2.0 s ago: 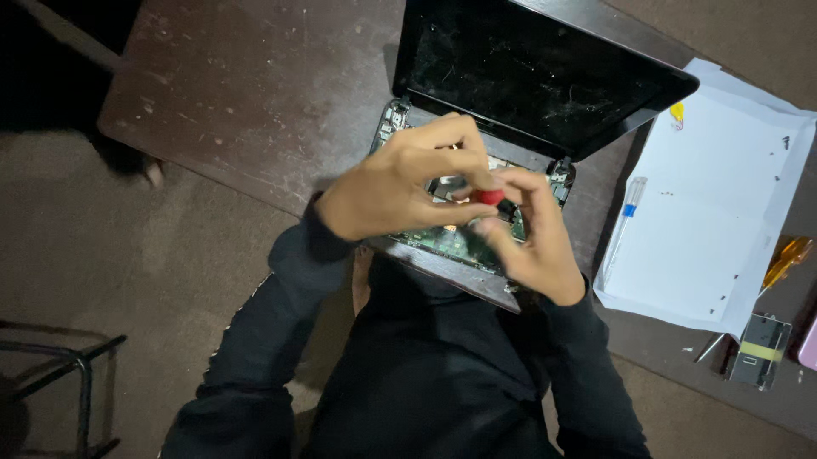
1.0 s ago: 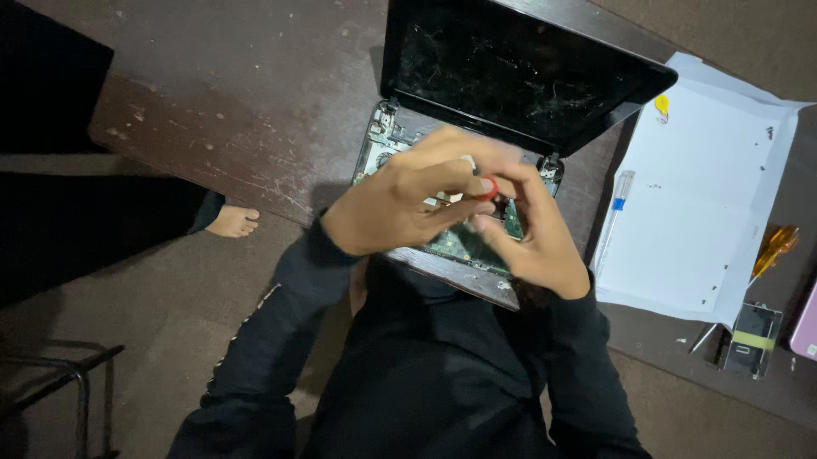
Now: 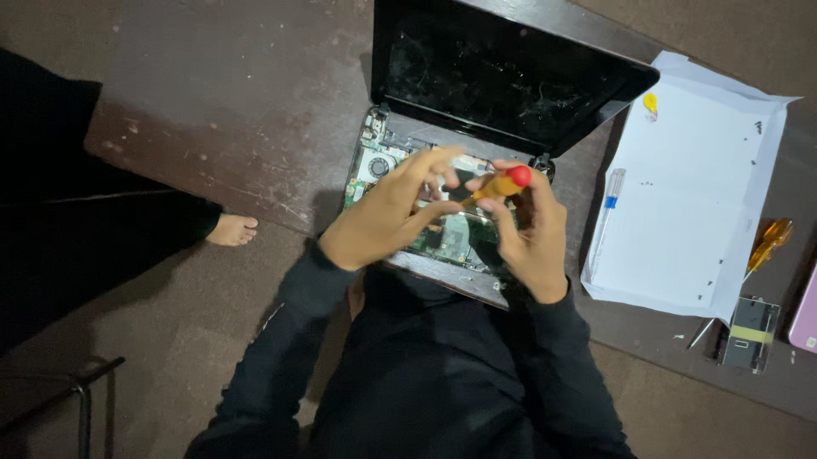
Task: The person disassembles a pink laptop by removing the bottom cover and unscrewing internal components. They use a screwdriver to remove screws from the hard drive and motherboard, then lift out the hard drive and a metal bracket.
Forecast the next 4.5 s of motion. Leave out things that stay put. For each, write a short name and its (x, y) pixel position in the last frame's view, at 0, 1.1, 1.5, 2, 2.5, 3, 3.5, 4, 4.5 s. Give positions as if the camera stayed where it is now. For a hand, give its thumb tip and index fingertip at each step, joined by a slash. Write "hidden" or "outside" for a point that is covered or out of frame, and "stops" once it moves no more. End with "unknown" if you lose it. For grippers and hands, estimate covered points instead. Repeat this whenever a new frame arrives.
yellow screwdriver with red cap: (497, 189) (538, 196) (542, 201) (496, 221) (511, 220) (697, 215) (732, 199) (513, 191) (420, 154)
left hand: (458, 212)/(466, 149) (457, 207)/(440, 203) (467, 205)/(452, 202) (466, 195)/(460, 204) (457, 188)/(465, 201) (462, 189)/(468, 197) (411, 178)/(423, 188) (391, 205)/(356, 173) (394, 205)/(365, 181)
right hand: (481, 197)/(495, 165) (532, 199)/(559, 170) (534, 198)/(563, 173) (459, 217)/(464, 211) (476, 220)/(482, 218) (674, 208)/(681, 218) (713, 201)/(703, 189) (495, 190)/(494, 185) (406, 159)/(414, 150)

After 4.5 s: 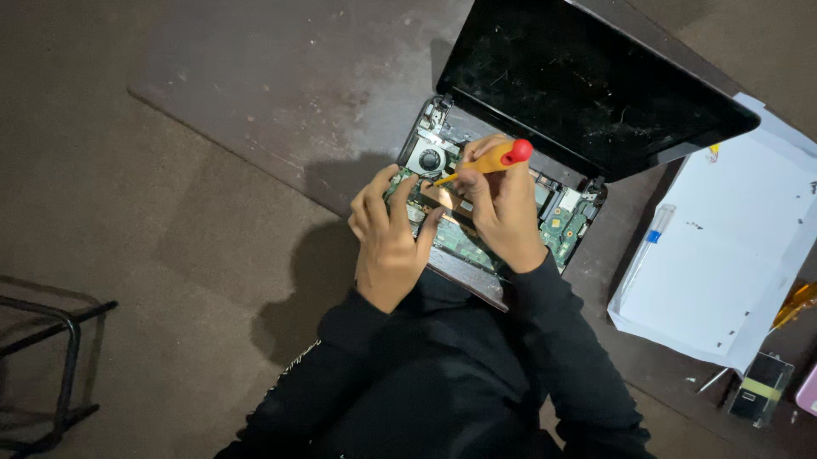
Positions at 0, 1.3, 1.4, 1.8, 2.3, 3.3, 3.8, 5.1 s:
yellow screwdriver with red cap: (485, 163) (476, 155) (477, 152) (458, 167) (441, 174) (425, 190) (423, 193) (435, 194)
left hand: (439, 209)/(417, 180) (426, 190)/(422, 186) (429, 195)/(422, 184) (429, 208)/(424, 133) (450, 186)/(456, 159) (460, 211)/(427, 179) (456, 213)/(430, 178) (456, 215)/(451, 178)
right hand: (470, 166)/(479, 157) (446, 155)/(468, 148) (448, 153)/(471, 146) (429, 185)/(436, 179) (430, 188)/(438, 189) (420, 216)/(409, 171) (416, 202)/(419, 177) (418, 210)/(413, 181)

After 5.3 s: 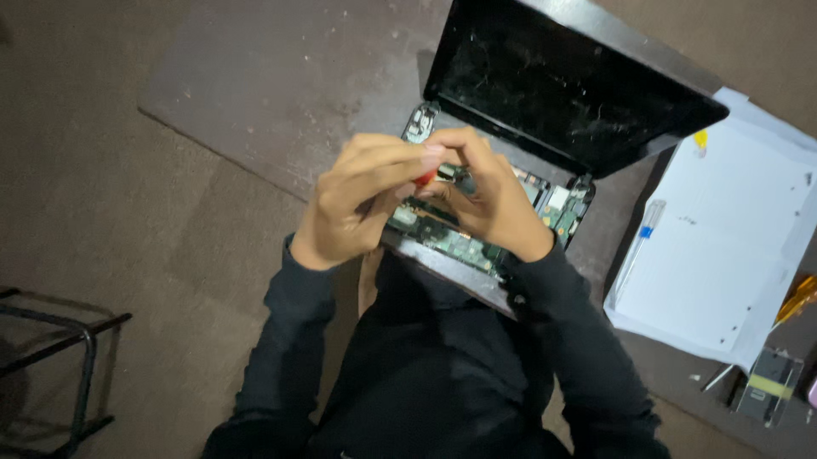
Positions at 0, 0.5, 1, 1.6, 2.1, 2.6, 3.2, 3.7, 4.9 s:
yellow screwdriver with red cap: (425, 176) (416, 184) (414, 181) (449, 147) (504, 172) (464, 223) (474, 222) (479, 212) (487, 218)
left hand: (413, 186)/(432, 165) (430, 202)/(416, 179) (438, 196)/(424, 166) (421, 201)/(416, 184) (422, 191)/(417, 191) (418, 185)/(406, 183) (425, 182)/(417, 181) (415, 188)/(414, 182) (424, 186)/(424, 196)
right hand: (418, 188)/(419, 152) (413, 202)/(409, 172) (401, 207)/(397, 171) (438, 168)/(440, 128) (498, 191)/(499, 163) (452, 242)/(459, 212) (460, 241)/(470, 226) (461, 240)/(474, 219) (454, 234)/(470, 207)

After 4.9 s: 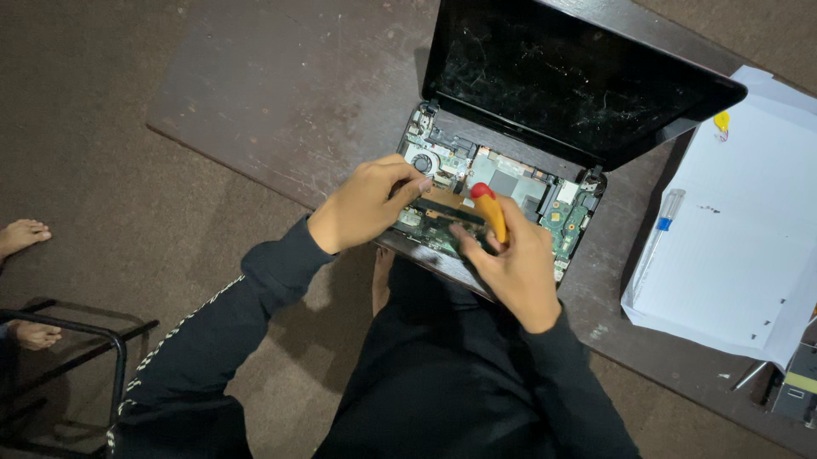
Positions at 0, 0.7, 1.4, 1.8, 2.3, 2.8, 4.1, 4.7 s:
yellow screwdriver with red cap: (492, 213) (449, 198) (748, 212) (674, 249) (519, 237) (591, 264) outside (813, 217)
copper heatsink bracket with black strip: (449, 207) (458, 207) (466, 208) (469, 208) (470, 224) (537, 233) (808, 236) (770, 192)
left hand: (426, 183)/(427, 193) (429, 183)/(427, 196) (430, 189)/(430, 195) (433, 197)/(434, 194) (435, 214)/(443, 216) (414, 188)/(430, 183) (413, 181)/(420, 182) (412, 177)/(419, 179)
right hand: (458, 231)/(473, 203) (442, 206)/(445, 195) (716, 220)/(722, 210) (657, 258)/(649, 249) (481, 247)/(504, 215) (541, 261)/(566, 237) (789, 258)/outside (751, 208)/(787, 231)

